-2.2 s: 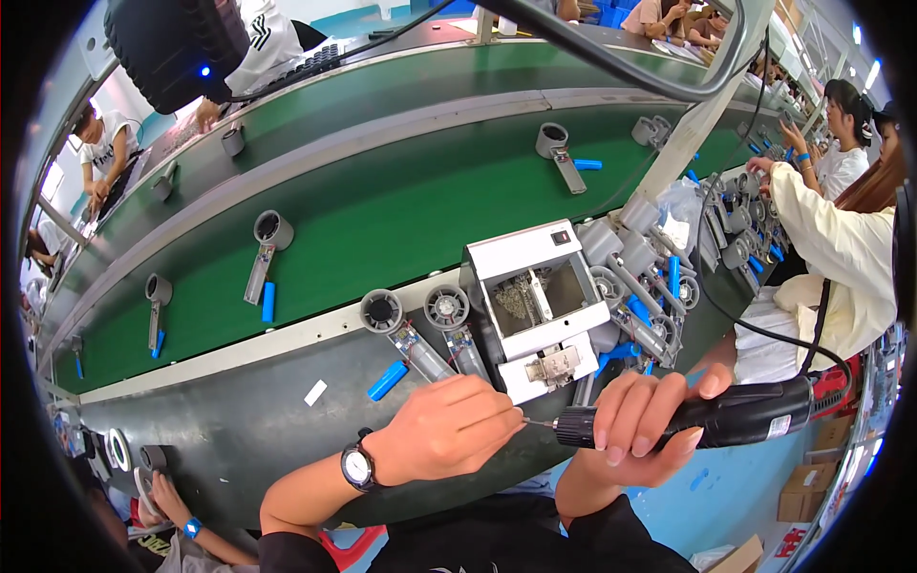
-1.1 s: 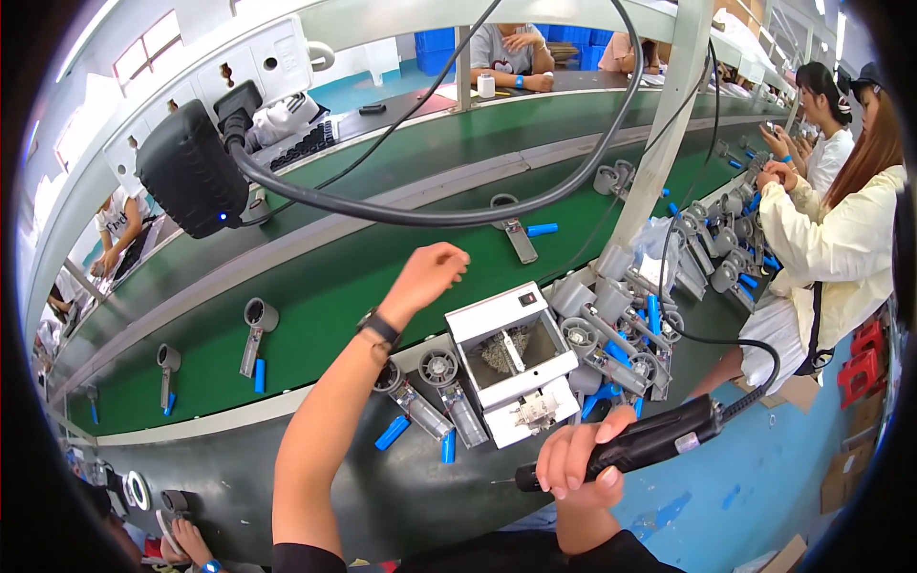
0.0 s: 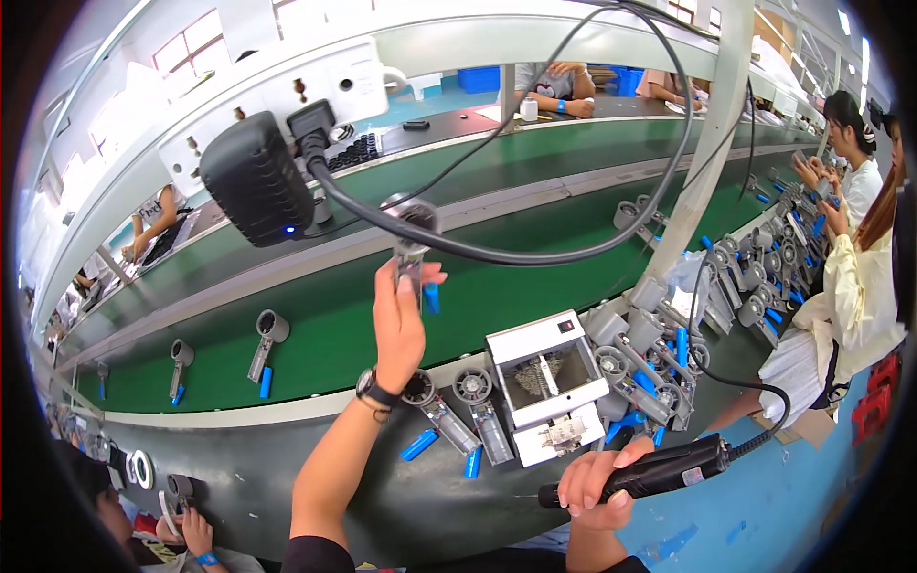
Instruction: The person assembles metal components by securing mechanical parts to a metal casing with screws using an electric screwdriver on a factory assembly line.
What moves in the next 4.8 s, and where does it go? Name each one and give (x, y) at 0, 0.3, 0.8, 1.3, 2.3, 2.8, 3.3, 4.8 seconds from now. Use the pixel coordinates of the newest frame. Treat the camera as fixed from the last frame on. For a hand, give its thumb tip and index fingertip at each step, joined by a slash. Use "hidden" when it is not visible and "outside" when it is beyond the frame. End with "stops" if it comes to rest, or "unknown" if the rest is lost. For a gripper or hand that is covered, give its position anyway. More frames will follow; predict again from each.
black electric screwdriver: (642, 476) (641, 477) (641, 524) (597, 538) (584, 550) (655, 547) (678, 480) (671, 430)
grey fan casing with blue battery: (410, 244) (364, 332) (483, 399) (513, 421) (503, 421) (461, 385) (372, 296) (361, 329)
left hand: (409, 279)/(413, 261) (387, 369)/(397, 346) (469, 447)/(479, 427) (491, 471)/(491, 445) (485, 468)/(487, 447) (453, 428)/(441, 405) (367, 321)/(361, 311) (447, 406)/(443, 395)
right hand: (622, 496)/(626, 461) (624, 496)/(631, 459) (646, 554)/(682, 501) outside/(631, 537) (543, 569)/(598, 549) (606, 567)/(665, 533) (639, 479)/(667, 450) (606, 436)/(633, 401)

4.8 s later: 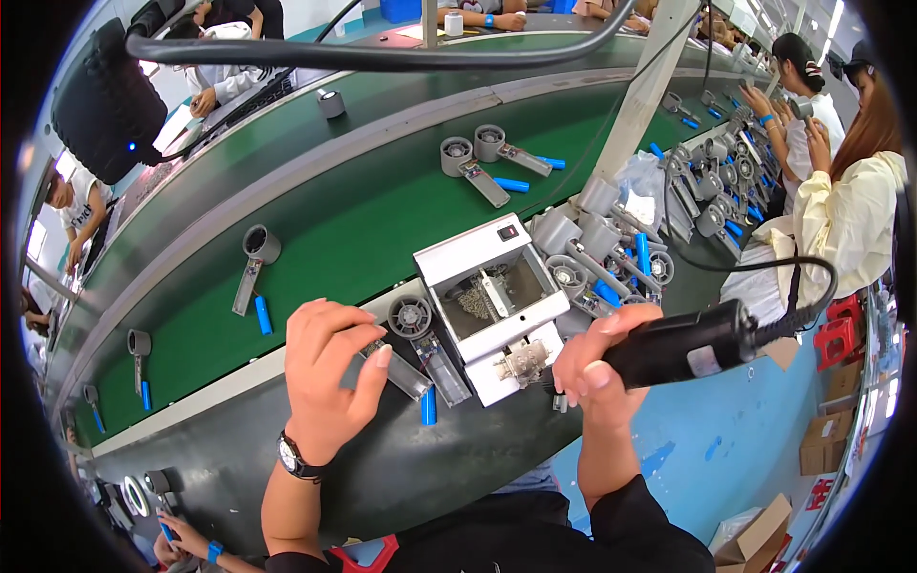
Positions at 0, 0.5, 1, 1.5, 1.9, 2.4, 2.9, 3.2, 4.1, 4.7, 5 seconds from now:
black electric screwdriver: (662, 352) (564, 305) (648, 376) (626, 403) (631, 391) (632, 389) (616, 396) (624, 412) (545, 491) (553, 503) (541, 494)
grey fan casing with blue battery: (470, 169) (470, 169) (470, 169) (470, 169) (470, 169) (403, 188) (264, 216) (255, 309) (398, 368) (373, 364) (391, 366)
left hand: (379, 350)/(372, 337) (388, 354)/(380, 344) (483, 419)/(480, 393) (475, 414)/(475, 407) (407, 268)/(399, 283) (410, 188)/(405, 201) (303, 213)/(297, 199) (330, 318)/(330, 289) (429, 403)/(432, 370) (412, 379)/(417, 372) (422, 395)/(432, 370)
right hand: (583, 367)/(607, 319) (501, 352)/(513, 306) (621, 395)/(627, 341) (619, 430)/(632, 377) (625, 423)/(624, 382) (614, 412)/(623, 374) (604, 420)/(612, 380) (619, 436)/(628, 391) (522, 534)/(580, 490) (544, 543)/(601, 498) (518, 535)/(580, 491)

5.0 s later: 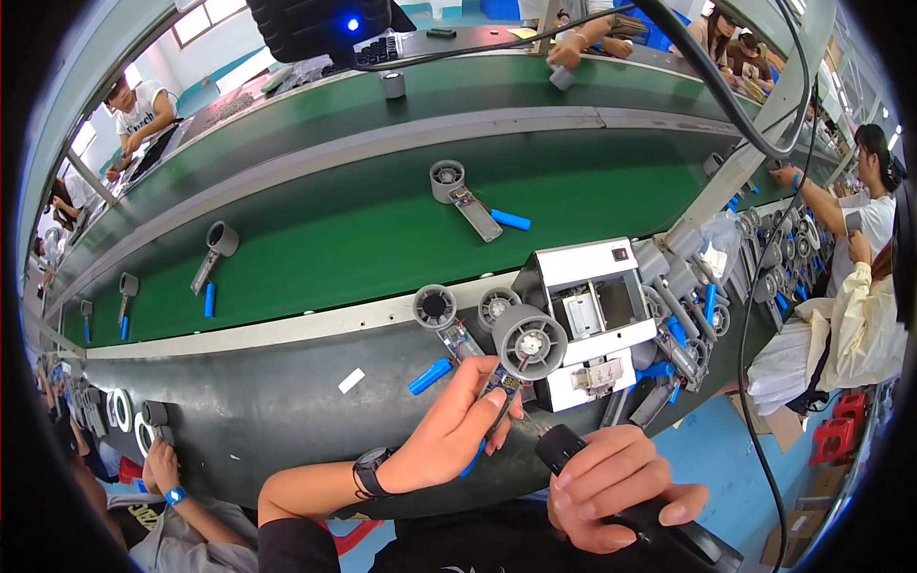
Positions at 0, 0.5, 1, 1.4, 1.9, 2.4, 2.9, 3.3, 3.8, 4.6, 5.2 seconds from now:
black electric screwdriver: (642, 504) (631, 497) (627, 494) (622, 497) (711, 476) (709, 455) (722, 446) (707, 443) (695, 329) (713, 460) (682, 489)
grey fan casing with blue battery: (521, 358) (528, 362) (528, 361) (524, 365) (343, 223) (324, 209) (249, 248) stops
grey fan casing with blue battery: (460, 195) (460, 195) (460, 195) (460, 195) (460, 195) (460, 195) (367, 214) (391, 178) (547, 206) (532, 348) (548, 361)
left hand: (500, 397)/(513, 374) (506, 406)/(514, 378) (506, 409)/(509, 382) (504, 408)/(507, 380) (387, 259)/(379, 251) (338, 228)/(317, 235) (361, 209)/(344, 235) (347, 206)/(334, 192) (324, 261)/(342, 238) (508, 396)/(517, 365) (517, 407)/(523, 380)
right hand: (610, 546)/(679, 500) (594, 535)/(667, 494) (581, 531)/(653, 491) (574, 517)/(628, 484) (719, 494)/(746, 461) (713, 456)/(732, 429) (710, 447)/(734, 413) (665, 443)/(696, 409) (622, 346)/(645, 313) (741, 483)/(764, 417) (676, 531)/(728, 464)

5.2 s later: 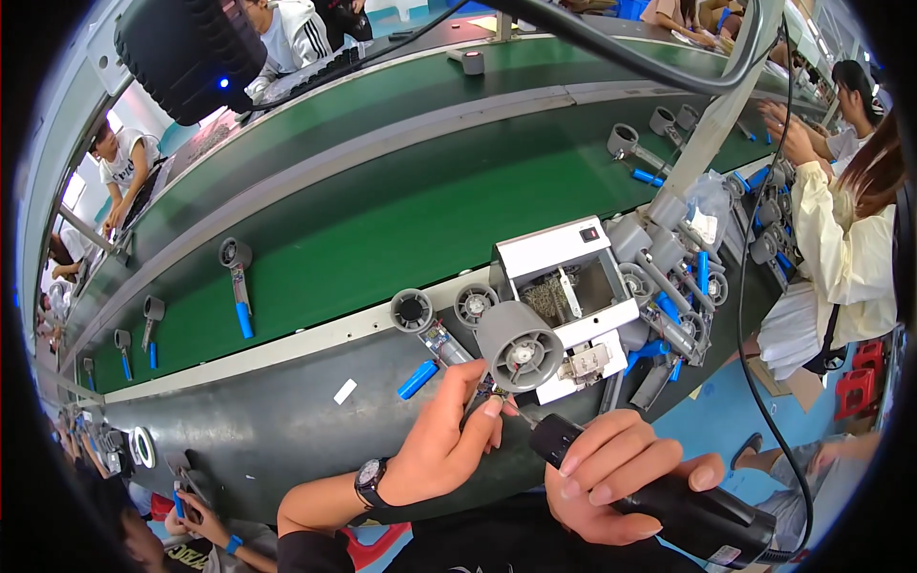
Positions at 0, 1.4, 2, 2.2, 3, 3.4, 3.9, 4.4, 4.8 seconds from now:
black electric screwdriver: (656, 494) (619, 497) (722, 421) (710, 418) (679, 347) (716, 389) (707, 402) (697, 403) (695, 403)
grey fan casing with blue battery: (512, 360) (503, 355) (374, 228) (359, 211) (258, 259) stops
grey fan casing with blue battery: (633, 146) (633, 146) (633, 146) (633, 146) (633, 146) (633, 146) (554, 171) (536, 176) (534, 174)
left hand: (495, 405)/(499, 377) (491, 406)/(481, 367) (352, 238)/(345, 236) (350, 226)/(341, 226) (330, 242)/(315, 233) (496, 221)/(487, 223) (519, 187)/(510, 185) (515, 182)/(506, 193) (513, 186)/(507, 197)
right hand: (649, 540)/(711, 466) (576, 516)/(633, 478) (692, 422)/(715, 380) (658, 408)/(692, 378) (597, 359)/(629, 323) (676, 392)/(690, 359) (666, 404)/(684, 377) (656, 403)/(675, 375) (644, 406)/(666, 376)

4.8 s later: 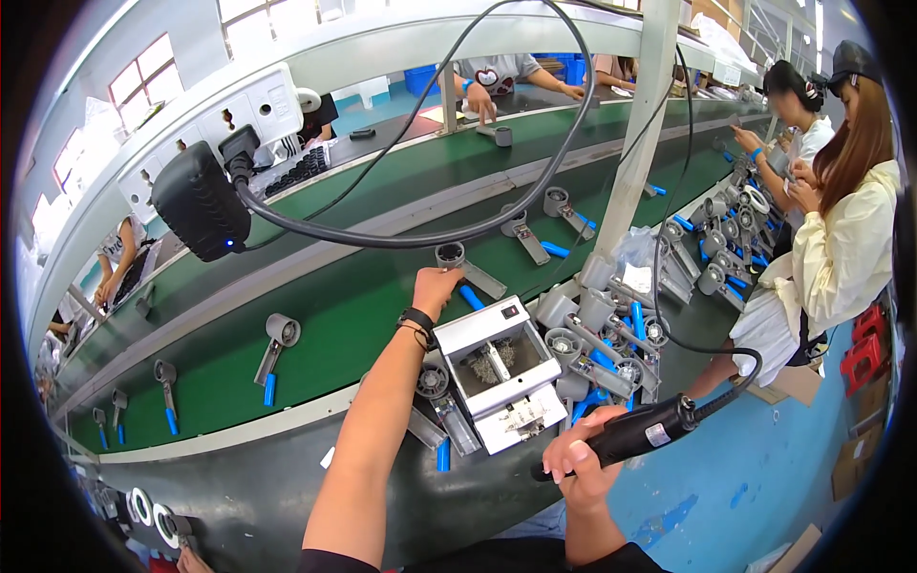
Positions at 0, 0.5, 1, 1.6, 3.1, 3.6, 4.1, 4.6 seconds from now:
black electric screwdriver: (626, 437) (585, 439) (447, 437) stops
grey fan casing with blue battery: (464, 266) (408, 262) (318, 354) (354, 391) stops
left hand: (462, 274)/(458, 284) (401, 270)/(407, 277) (320, 377)/(333, 372) (376, 419)/(377, 399) (363, 423)/(363, 421) (363, 423)/(363, 425) (366, 423)/(366, 423) (376, 421)/(385, 398)
right hand: (574, 446)/(595, 418) (527, 454)/(545, 425) (411, 465)/(405, 425) (406, 473)/(401, 433) (406, 472)/(400, 435) (407, 473)/(399, 435) (408, 473)/(398, 438) (414, 472)/(400, 446)

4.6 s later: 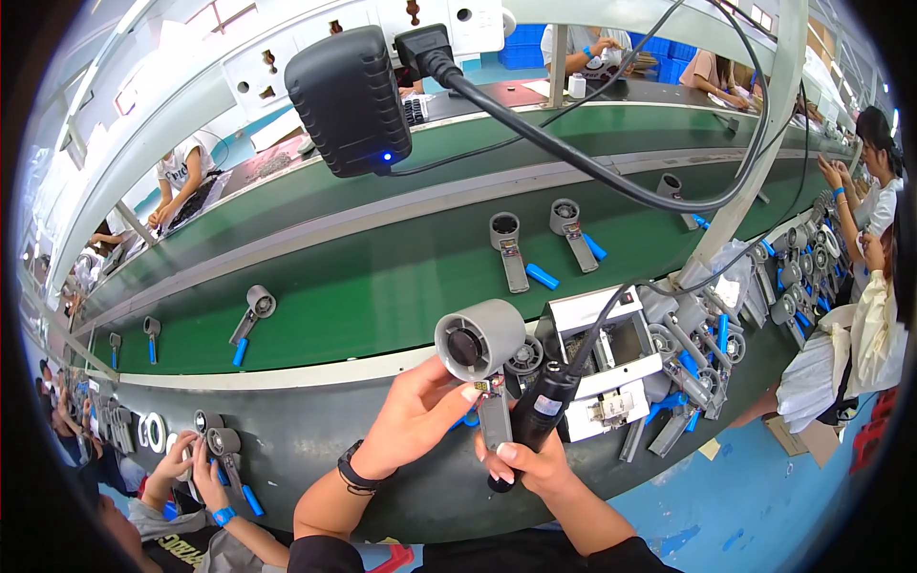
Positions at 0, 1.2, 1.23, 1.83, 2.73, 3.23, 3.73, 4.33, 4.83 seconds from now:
black electric screwdriver: (539, 414) (660, 493) (660, 493) (652, 492) (701, 489) (731, 450) (722, 446) (702, 383) (729, 406)
grey fan casing with blue battery: (484, 361) (539, 389) (540, 389) (543, 387) (486, 329) (398, 285) stops
grey fan casing with blue battery: (507, 246) (507, 246) (507, 246) (507, 246) (507, 246) (507, 246) (431, 270) (549, 278) (504, 358)
left hand: (474, 389)/(487, 365) (518, 435)/(510, 422) (518, 435)/(510, 423) (517, 438)/(509, 425) (453, 356)/(454, 357) (351, 276)/(346, 276) (396, 268)/(390, 284) (377, 301)/(381, 286) (486, 392)/(492, 368)
right hand: (501, 449)/(482, 418) (655, 528)/(699, 478) (653, 528)/(697, 478) (629, 524)/(677, 480) (715, 518)/(744, 475) (743, 446)/(750, 421) (716, 461)/(730, 412) (644, 401)/(665, 360) (710, 431)/(711, 374)

